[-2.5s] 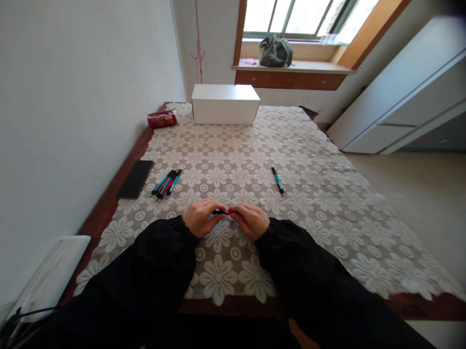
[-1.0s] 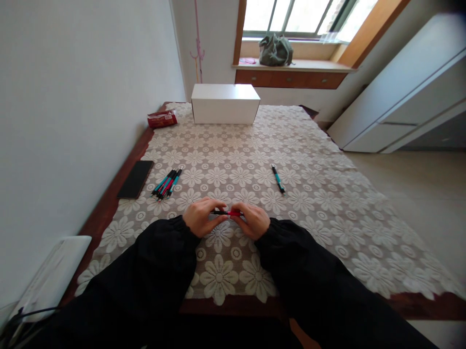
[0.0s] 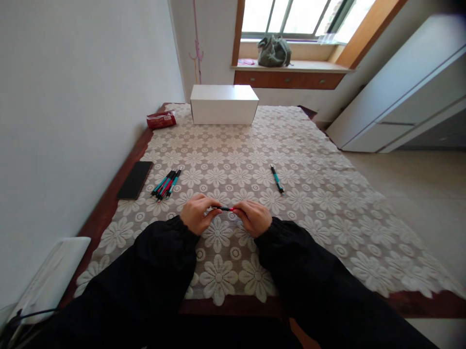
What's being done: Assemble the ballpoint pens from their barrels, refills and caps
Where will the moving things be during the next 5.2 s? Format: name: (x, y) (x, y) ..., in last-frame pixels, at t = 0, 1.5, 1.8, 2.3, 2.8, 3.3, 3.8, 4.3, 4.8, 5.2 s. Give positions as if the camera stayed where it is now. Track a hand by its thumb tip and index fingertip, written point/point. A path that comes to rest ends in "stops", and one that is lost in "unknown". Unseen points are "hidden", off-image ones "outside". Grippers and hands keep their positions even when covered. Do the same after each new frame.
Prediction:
red pen barrel: (234, 209) (236, 210) (234, 210) (237, 208) (236, 206) (235, 200) (236, 200) (236, 200) (235, 203) (243, 196)
black grip section of red pen: (224, 208) (225, 209) (225, 209) (225, 207) (224, 205) (222, 203) (222, 203) (222, 203) (221, 203) (231, 192)
left hand: (221, 211)/(220, 209) (220, 209)/(219, 211) (221, 209)/(219, 210) (221, 209)/(220, 207) (219, 207)/(219, 206) (218, 206)/(218, 203) (219, 208)/(219, 206) (218, 207)/(217, 207) (217, 206)/(216, 205) (213, 202)/(213, 191)
right hand: (234, 210)/(233, 212) (232, 212)/(233, 212) (232, 212)/(232, 213) (234, 209)/(233, 209) (235, 208)/(233, 204) (243, 200)/(242, 198) (244, 198)/(242, 198) (243, 199)/(244, 201) (241, 202)/(242, 206) (249, 200)/(251, 201)

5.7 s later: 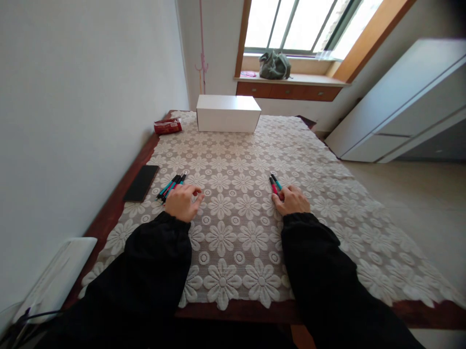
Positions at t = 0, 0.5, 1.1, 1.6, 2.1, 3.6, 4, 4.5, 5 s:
teal pen barrel: (181, 182) (182, 186) (203, 190) (225, 201) (237, 211) (234, 217) (232, 215) (233, 217) (242, 212)
black grip section of teal pen: (184, 177) (185, 177) (210, 183) (233, 192) (229, 208) (223, 219) (222, 217) (222, 219) (222, 212)
left hand: (201, 196)/(199, 194) (183, 192)/(179, 192) (199, 197)/(195, 200) (222, 209)/(216, 213) (225, 217)/(225, 208) (225, 217)/(221, 223) (227, 222)/(225, 222) (226, 218)/(221, 224) (220, 214)/(220, 215)
right hand: (274, 195)/(280, 201) (277, 193)/(281, 196) (277, 194)/(281, 200) (247, 205)/(247, 207) (235, 218)/(231, 226) (233, 220)/(231, 220) (234, 221)/(229, 216) (233, 221)/(232, 221) (240, 215)/(237, 215)

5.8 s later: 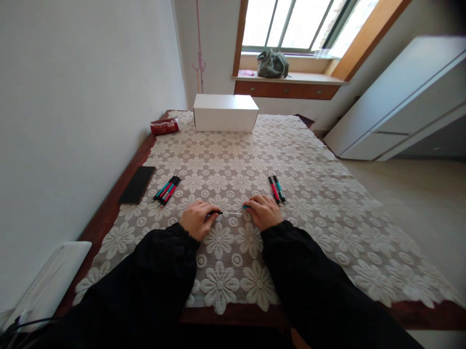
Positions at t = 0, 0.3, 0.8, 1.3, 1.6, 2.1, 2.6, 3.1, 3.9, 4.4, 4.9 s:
teal pen barrel: (246, 207) (247, 204) (257, 201) stops
right hand: (248, 207)/(243, 207) (248, 206)/(243, 204) (234, 219)/(231, 216) (235, 217)/(235, 219) (238, 215)/(236, 218) (240, 214)/(239, 217) (237, 217)/(236, 220) (240, 216)/(237, 215) (240, 214)/(239, 217) (239, 216)/(238, 218) (236, 218)/(236, 220)

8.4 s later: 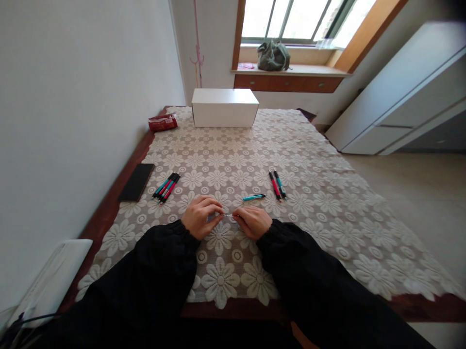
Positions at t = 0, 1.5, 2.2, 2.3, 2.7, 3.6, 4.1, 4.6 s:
teal pen barrel: (254, 197) (254, 197) (254, 197) (254, 197) (254, 197) (249, 201) (239, 206) (241, 206)
left hand: (222, 216)/(223, 215) (223, 218)/(224, 219) (216, 205)/(216, 209) (216, 206)/(216, 207) (214, 210)/(216, 208) (218, 214)/(222, 213) stops
right hand: (234, 217)/(233, 219) (233, 219)/(232, 221) (237, 211)/(238, 215) (238, 211)/(238, 214) (237, 211)/(238, 214) (252, 201)/(248, 199) (244, 206)/(238, 207) (248, 204)/(241, 205)

